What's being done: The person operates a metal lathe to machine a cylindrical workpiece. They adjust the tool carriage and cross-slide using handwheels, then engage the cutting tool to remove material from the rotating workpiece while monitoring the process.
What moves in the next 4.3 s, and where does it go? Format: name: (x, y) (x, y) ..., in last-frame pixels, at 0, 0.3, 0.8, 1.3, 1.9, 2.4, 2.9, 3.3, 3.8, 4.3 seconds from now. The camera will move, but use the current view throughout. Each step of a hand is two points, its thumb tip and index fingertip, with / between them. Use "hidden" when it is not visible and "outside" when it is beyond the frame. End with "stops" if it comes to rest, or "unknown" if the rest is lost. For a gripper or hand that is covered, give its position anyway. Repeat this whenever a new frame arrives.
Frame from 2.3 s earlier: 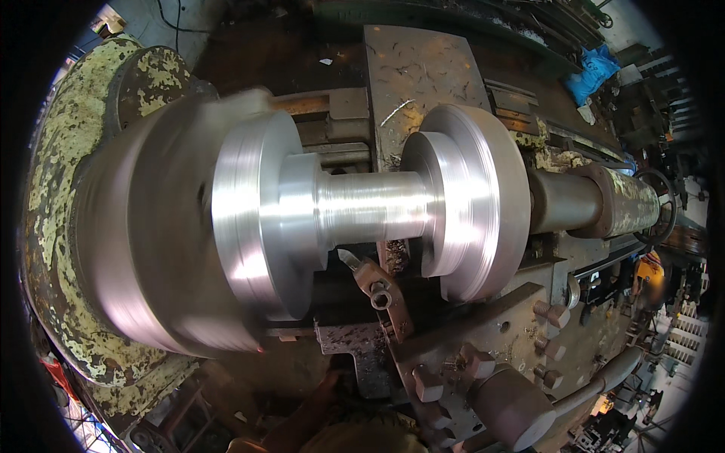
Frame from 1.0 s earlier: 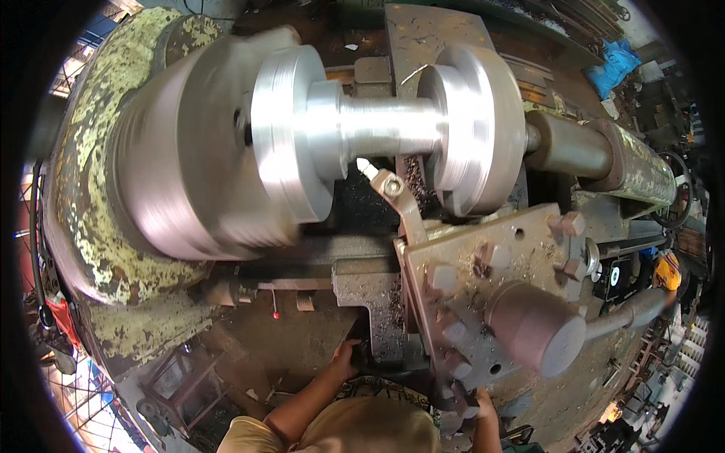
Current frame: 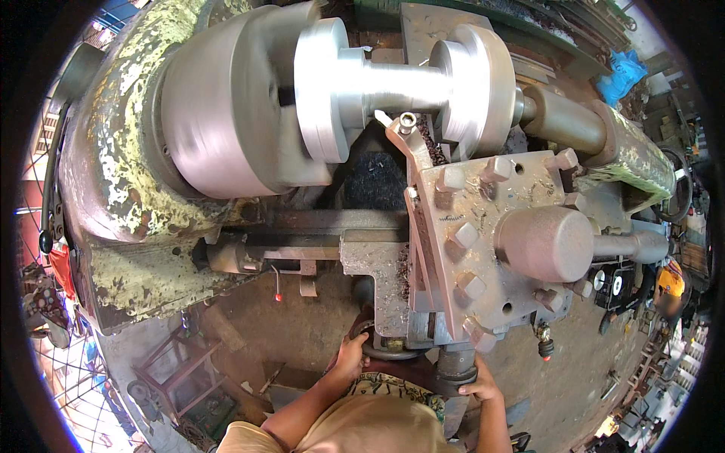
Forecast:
dark carriage handwheel: (392, 349) (393, 348) (390, 346) (391, 346) (391, 342) (392, 340) (393, 336) (395, 335) stops
right hand: (458, 393)/(461, 350) (451, 388)/(469, 348) (433, 387)/(479, 354) (447, 388)/(472, 344) (450, 389)/(467, 345) (448, 387)/(468, 343) (449, 386)/(467, 342) (509, 351)/(526, 333) (542, 325)/(554, 317) (543, 326)/(553, 319)

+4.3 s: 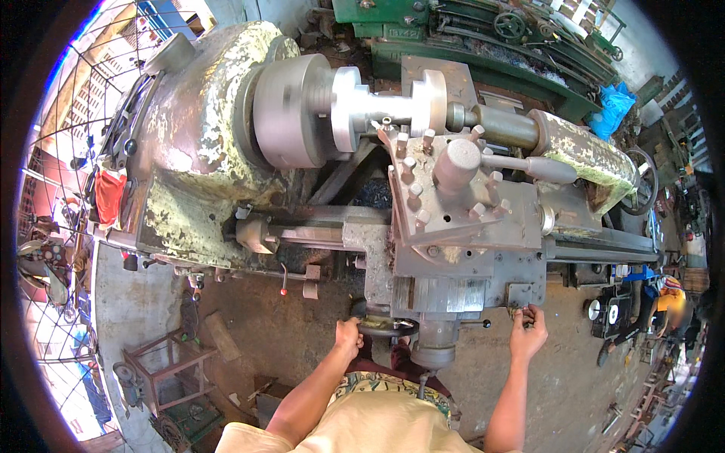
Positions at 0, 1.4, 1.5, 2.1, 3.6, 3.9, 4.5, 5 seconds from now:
left hand: (359, 320)/(355, 323) (344, 316)/(351, 325) (343, 316)/(349, 326) (358, 321)/(361, 329) stops
right hand: (520, 314)/(529, 307) (524, 315)/(532, 308) (524, 315)/(532, 308) (525, 315)/(532, 308) (524, 314)/(532, 308) (523, 315)/(531, 308) (522, 316)/(531, 309) (446, 351)/(469, 330)

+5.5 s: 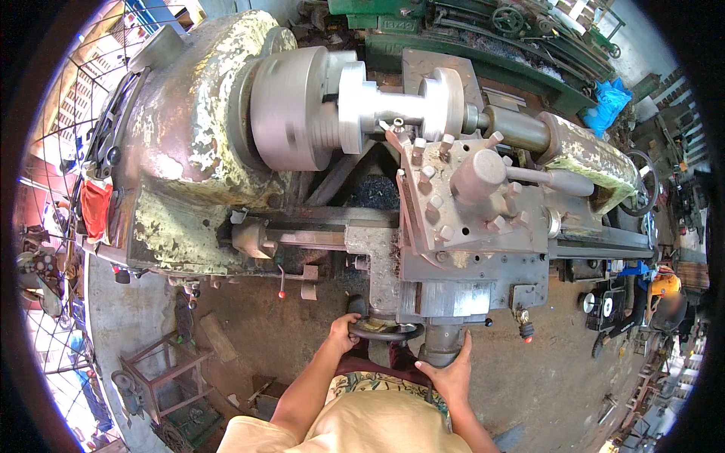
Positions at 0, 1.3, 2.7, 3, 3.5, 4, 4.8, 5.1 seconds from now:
red-tipped feed lever: (527, 330) (527, 330) (527, 330) (527, 330) (534, 315) stops
left hand: (355, 318)/(359, 314) (365, 326)/(351, 324) (357, 322)/(357, 324) stops
right hand: (421, 364)/(470, 334) (426, 363)/(467, 334) (425, 362)/(467, 331) (446, 353)/(473, 328) (528, 305)/(534, 299) stops

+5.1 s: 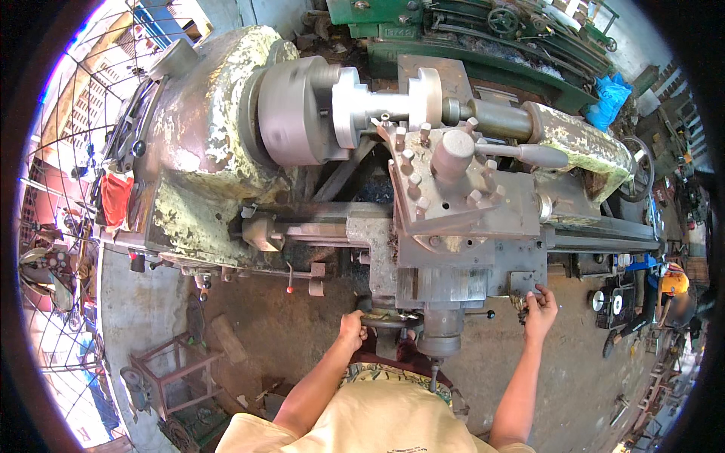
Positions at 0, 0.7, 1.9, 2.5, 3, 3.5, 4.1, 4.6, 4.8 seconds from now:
dark carriage handwheel: (390, 318) (389, 320) (388, 320) (388, 330) (387, 343) hidden hidden (389, 344) (388, 339)
cylindrical cross-slide dial with crank: (441, 335) (441, 335) (441, 336) (443, 347) (445, 360) hidden hidden (446, 362) (447, 356)
red-tipped feed lever: (536, 299) (536, 299) (526, 316) stops
left hand: (362, 313)/(363, 318) (361, 313)/(361, 317) (358, 311)/(362, 310) (359, 315)/(359, 320) (357, 328)/(361, 330) (355, 345)/(358, 347) (357, 339)/(359, 344) (358, 329)/(360, 330) (359, 325)/(361, 327)
right hand: (530, 293)/(536, 286) (530, 294)/(536, 286) (427, 350)/(465, 321) (421, 352)/(471, 322) (422, 358)/(469, 329) (429, 361)/(452, 351) (424, 374)/(437, 369) (423, 358)/(467, 330) (424, 354)/(467, 326)

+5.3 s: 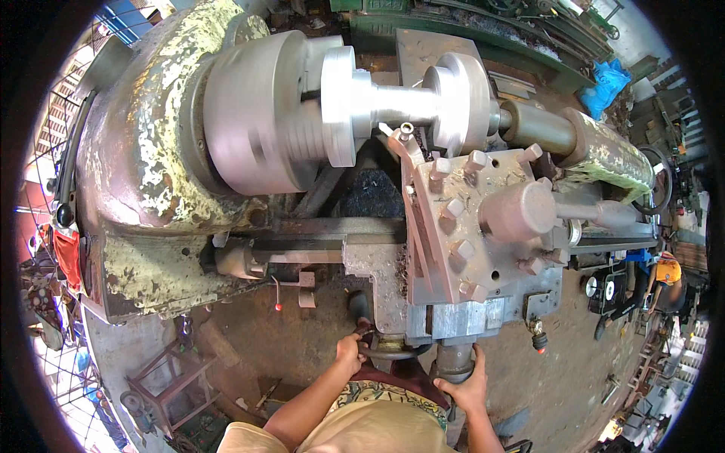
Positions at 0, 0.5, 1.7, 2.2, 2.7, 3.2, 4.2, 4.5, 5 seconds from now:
dark carriage handwheel: (392, 348) (392, 343) (393, 336) (393, 337) (392, 338) (392, 338) (396, 335) stops
red-tipped feed lever: (539, 340) (539, 340) (539, 340) (539, 340) (539, 340) (539, 340) (539, 340) (539, 340) (549, 322)
left hand: (356, 337)/(361, 337) (357, 332)/(361, 333) (357, 330)/(359, 332) (364, 332)/(365, 338) (367, 335)/(368, 339) (366, 333)/(358, 334) (379, 337)/(338, 336) (374, 328)/(357, 332) (374, 328)/(364, 332)
right hand: (437, 381)/(477, 346) (437, 380)/(475, 344) (440, 375)/(471, 341) (440, 375)/(472, 340) (440, 377)/(473, 337) (504, 319)/(500, 320) (503, 303)/(497, 308) (564, 313)/(558, 318) (550, 299)/(552, 301)

